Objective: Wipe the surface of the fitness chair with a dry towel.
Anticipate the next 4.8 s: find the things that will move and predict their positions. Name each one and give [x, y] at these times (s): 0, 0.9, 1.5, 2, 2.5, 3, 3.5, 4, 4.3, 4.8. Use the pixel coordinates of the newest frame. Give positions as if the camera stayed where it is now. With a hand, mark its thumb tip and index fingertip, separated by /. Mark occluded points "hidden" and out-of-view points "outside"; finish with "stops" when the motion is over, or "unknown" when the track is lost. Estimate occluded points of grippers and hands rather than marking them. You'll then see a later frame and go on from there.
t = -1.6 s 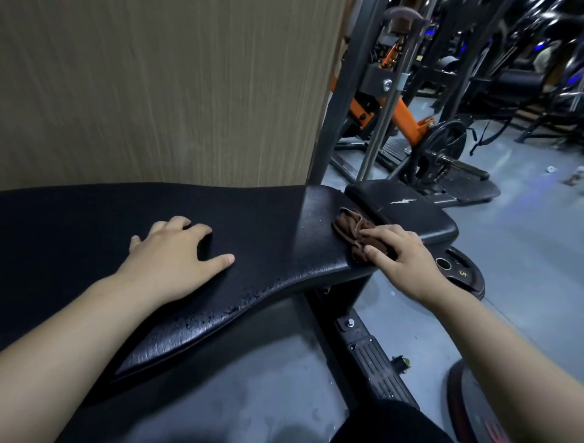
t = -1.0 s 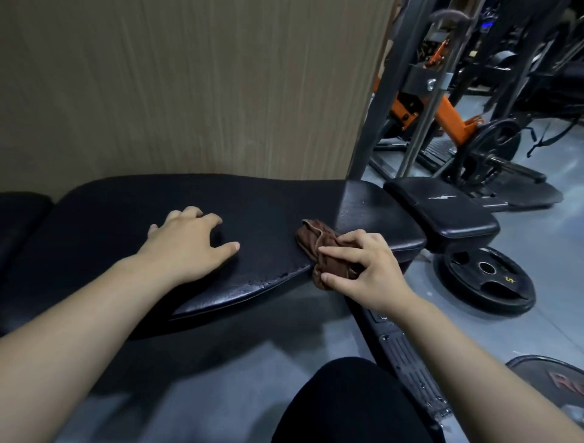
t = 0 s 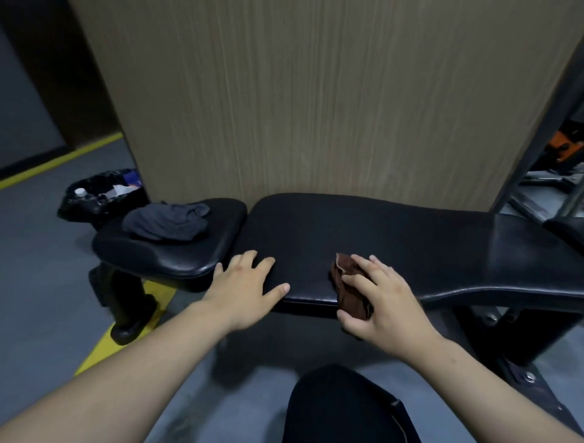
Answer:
brown towel: [349, 290] [225, 259] [242, 225] [234, 252] [207, 232] [211, 211] [181, 243] [207, 208] [158, 242] [128, 215]
dark grey towel: [167, 221] [167, 221] [183, 219] [182, 217] [157, 207] [147, 207] [150, 218] [142, 218] [104, 206] [67, 212]
left hand: [287, 282]/[272, 254] [198, 234]/[198, 221] [195, 219]/[175, 195] [190, 224]/[182, 213] [161, 212]/[152, 198] [149, 210]/[140, 197] [162, 217]/[145, 207] [147, 223]/[140, 209] [108, 211]/[99, 198] [70, 215]/[58, 204]
right hand: [338, 314]/[343, 284] [221, 260]/[229, 235] [238, 229]/[238, 217] [224, 260]/[227, 236] [199, 237]/[200, 212] [200, 215]/[208, 200] [180, 240]/[178, 217] [197, 207]/[204, 191] [150, 253]/[147, 222] [117, 216]/[127, 201]

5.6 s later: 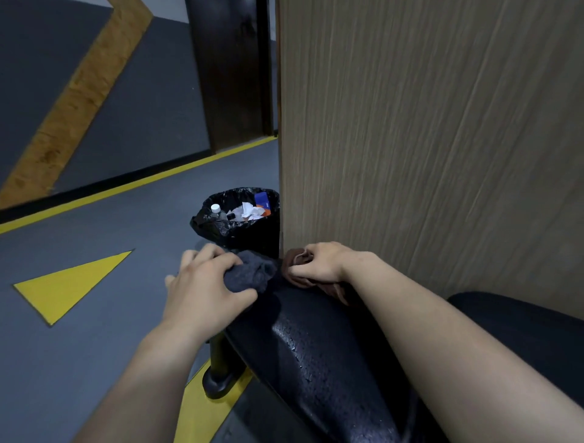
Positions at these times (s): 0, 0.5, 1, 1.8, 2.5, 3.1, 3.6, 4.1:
brown towel: [301, 269] [392, 286] [426, 373] [288, 393] [227, 300] [234, 290] [270, 378] [405, 368]
dark grey towel: [245, 272] [307, 281] [348, 280] [338, 288] [338, 288] [338, 288] [338, 288] [352, 287]
left hand: [254, 285]/[244, 266] [318, 295]/[309, 271] [368, 296]/[350, 264] [232, 323]/[229, 293] [191, 328]/[191, 295] [181, 308]/[184, 278] [238, 277]/[240, 253] [373, 307]/[357, 262]
right hand: [290, 270]/[303, 265] [379, 286]/[393, 280] [420, 409]/[409, 325] outside/[301, 392] [212, 317]/[230, 274] [218, 286]/[239, 261] outside/[273, 391] [377, 368]/[405, 316]

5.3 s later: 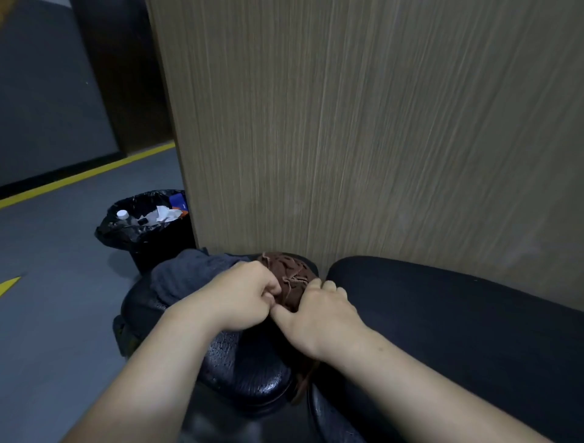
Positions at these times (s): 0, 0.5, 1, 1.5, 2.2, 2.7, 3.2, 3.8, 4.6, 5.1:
brown towel: [290, 281] [284, 284] [311, 306] [309, 313] [364, 315] [382, 326] [384, 332] [405, 344] [415, 353] outside
left hand: [262, 296]/[256, 296] [226, 246]/[240, 246] [297, 326]/[307, 285] [304, 328]/[291, 304] [338, 312]/[323, 302] [370, 322]/[355, 299] [354, 352]/[354, 320] [392, 368]/[368, 327] [391, 367]/[366, 347] outside/[518, 413]
right hand: [269, 300]/[317, 280] [281, 294]/[302, 285] [339, 307]/[309, 286] [312, 328]/[314, 292] [396, 335]/[405, 308] [392, 362]/[398, 355] [425, 352]/[397, 306] [440, 360]/[467, 351] [448, 386]/[450, 345] outside

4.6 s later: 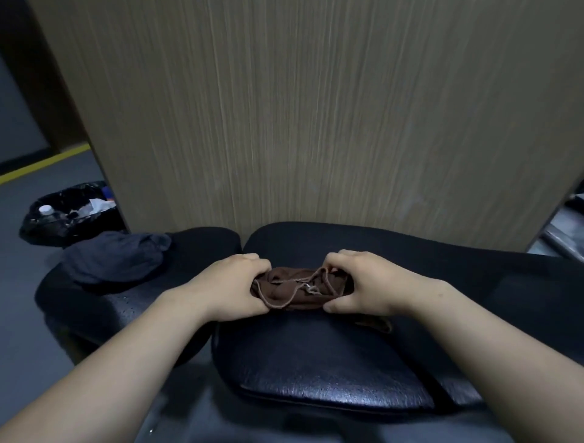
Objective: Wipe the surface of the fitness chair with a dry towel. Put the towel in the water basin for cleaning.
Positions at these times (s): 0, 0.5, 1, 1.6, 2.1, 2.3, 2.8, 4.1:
brown towel: [299, 289] [421, 328] outside outside outside outside outside hidden
left hand: [277, 302]/[262, 291] [388, 339]/[363, 316] outside outside outside outside outside [351, 318]/[337, 286]
right hand: [324, 309]/[327, 278] [458, 354]/[471, 322] outside unknown

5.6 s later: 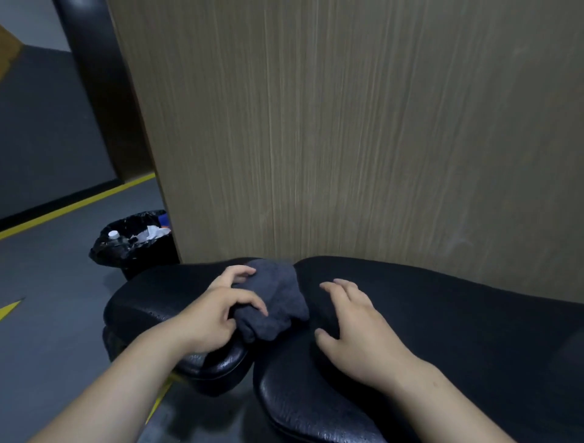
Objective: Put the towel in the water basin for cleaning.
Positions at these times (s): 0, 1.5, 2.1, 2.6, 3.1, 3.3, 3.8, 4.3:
dark grey towel: [271, 298] [334, 327] [361, 332] [373, 350] [511, 441] outside hidden hidden
left hand: [233, 319]/[269, 314] [328, 352]/[312, 309] [342, 348]/[337, 307] [339, 362]/[342, 321] [428, 428]/[434, 384] outside/[563, 441] unknown
right hand: [315, 324]/[321, 276] [349, 358]/[352, 273] [384, 348]/[386, 322] [402, 380]/[395, 337] outside/[545, 434] outside unknown

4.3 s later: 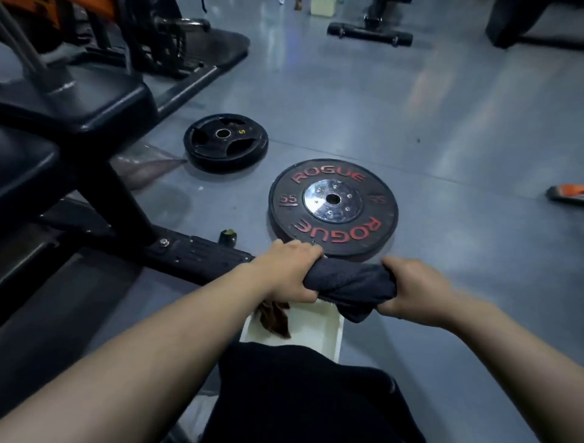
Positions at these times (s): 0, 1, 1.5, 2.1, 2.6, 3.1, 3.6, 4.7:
dark grey towel: [349, 284] [343, 305] [343, 304] [318, 305] hidden hidden hidden hidden
left hand: [316, 293]/[315, 267] [324, 322]/[323, 291] [331, 315]/[327, 292] [238, 299]/[226, 257] outside unknown
right hand: [379, 303]/[387, 282] [353, 335]/[361, 306] [347, 319]/[351, 294] [320, 300]/[325, 266] outside unknown

